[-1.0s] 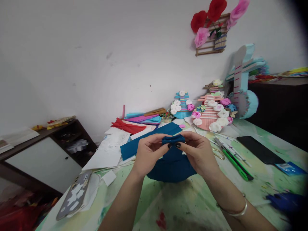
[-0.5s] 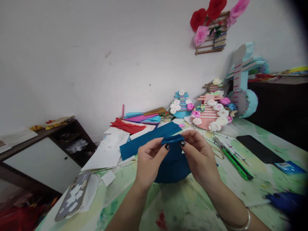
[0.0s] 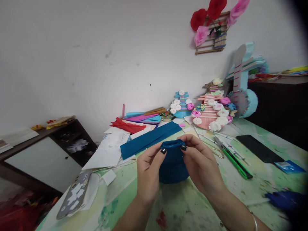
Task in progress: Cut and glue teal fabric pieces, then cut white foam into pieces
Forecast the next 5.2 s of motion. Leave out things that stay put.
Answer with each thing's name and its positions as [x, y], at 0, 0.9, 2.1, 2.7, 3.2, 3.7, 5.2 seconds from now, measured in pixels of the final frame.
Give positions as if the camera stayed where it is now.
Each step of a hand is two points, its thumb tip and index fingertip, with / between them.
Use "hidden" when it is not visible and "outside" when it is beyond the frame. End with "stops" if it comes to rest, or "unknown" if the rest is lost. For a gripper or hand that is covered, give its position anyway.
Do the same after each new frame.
teal fabric-covered lute-shaped cutout: [173, 169] [177, 185] [167, 166] [169, 165] [169, 166] [167, 164] [178, 192]
left hand: [165, 147]/[166, 141] [168, 172]/[173, 167] [160, 154]/[173, 147] [164, 155]/[180, 147] [159, 155]/[164, 141] [164, 134]/[164, 136] [167, 149]/[164, 143]
right hand: [181, 145]/[182, 141] [190, 169]/[188, 163] [179, 145]/[178, 145] [182, 140]/[176, 137] [173, 135]/[173, 135] [172, 138]/[172, 133] unknown

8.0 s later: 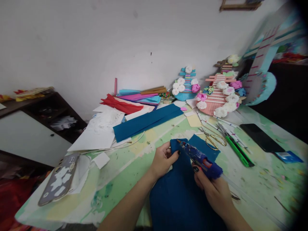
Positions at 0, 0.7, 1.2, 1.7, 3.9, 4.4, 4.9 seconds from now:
teal fabric-covered lute-shaped cutout: [180, 196] [181, 196] [181, 195] [180, 195] [188, 198] [189, 198] [190, 198]
blue hot glue gun: hidden hidden [205, 162] [196, 164] hidden hidden hidden
left hand: [183, 151]/[180, 150] [183, 151]/[181, 151] [183, 151]/[181, 150] [184, 152]/[182, 150] [177, 156]/[180, 143] [181, 155]/[174, 140] [182, 156]/[174, 145]

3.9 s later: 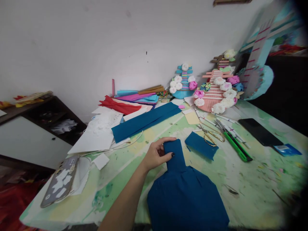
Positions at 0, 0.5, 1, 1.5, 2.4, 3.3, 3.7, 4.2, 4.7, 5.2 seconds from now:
teal fabric-covered lute-shaped cutout: [184, 194] [186, 194] [186, 195] [186, 194] [187, 196] [188, 196] [192, 200] stops
left hand: [174, 153]/[176, 141] [177, 153]/[170, 139] [178, 153]/[170, 143] [179, 154]/[173, 138] [181, 157]/[177, 144] [187, 162]/[179, 142] [190, 165]/[187, 155] [189, 168]/[186, 160] [190, 168]/[186, 161] [189, 167]/[188, 157]

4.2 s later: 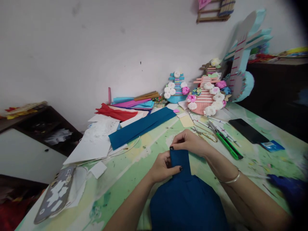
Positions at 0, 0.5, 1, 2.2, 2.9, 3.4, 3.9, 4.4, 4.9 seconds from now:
teal fabric-covered lute-shaped cutout: [186, 200] [186, 200] [186, 198] [167, 158] [165, 164] [166, 167] [166, 168] [166, 165] [169, 165]
left hand: [184, 169]/[181, 162] [184, 169]/[181, 162] [183, 168]/[182, 158] [167, 127]/[158, 107] [154, 113]/[153, 119] [161, 119]/[159, 119] [155, 120]/[151, 121] [157, 133]/[152, 128] [155, 140]/[152, 143]
right hand: [171, 148]/[173, 150] [176, 147]/[175, 150] [182, 140]/[180, 145] [183, 150]/[179, 138] [180, 154]/[176, 143] [180, 155]/[175, 144] [179, 156]/[175, 145] [180, 154]/[176, 143] [182, 153]/[178, 143]

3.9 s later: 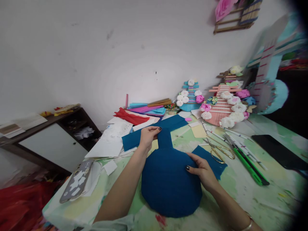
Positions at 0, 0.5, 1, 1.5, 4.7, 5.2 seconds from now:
teal fabric-covered lute-shaped cutout: [171, 177] [171, 174] [174, 174] [174, 172] [180, 171] [179, 171]
left hand: [163, 128]/[160, 128] [164, 140]/[160, 135] [162, 147]/[159, 150] [162, 153]/[160, 151] [174, 197]/[177, 198] [174, 196]/[177, 198]
right hand: [186, 167]/[182, 155] [186, 165]/[184, 153] [189, 165]/[186, 153] [189, 163]/[187, 152] [201, 226]/outside [199, 225]/[201, 227]

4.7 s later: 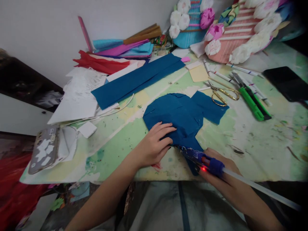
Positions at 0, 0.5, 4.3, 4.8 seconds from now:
left hand: [170, 146]/[172, 146] [169, 145]/[173, 146] [172, 143]/[175, 145] [175, 140]/[174, 137]

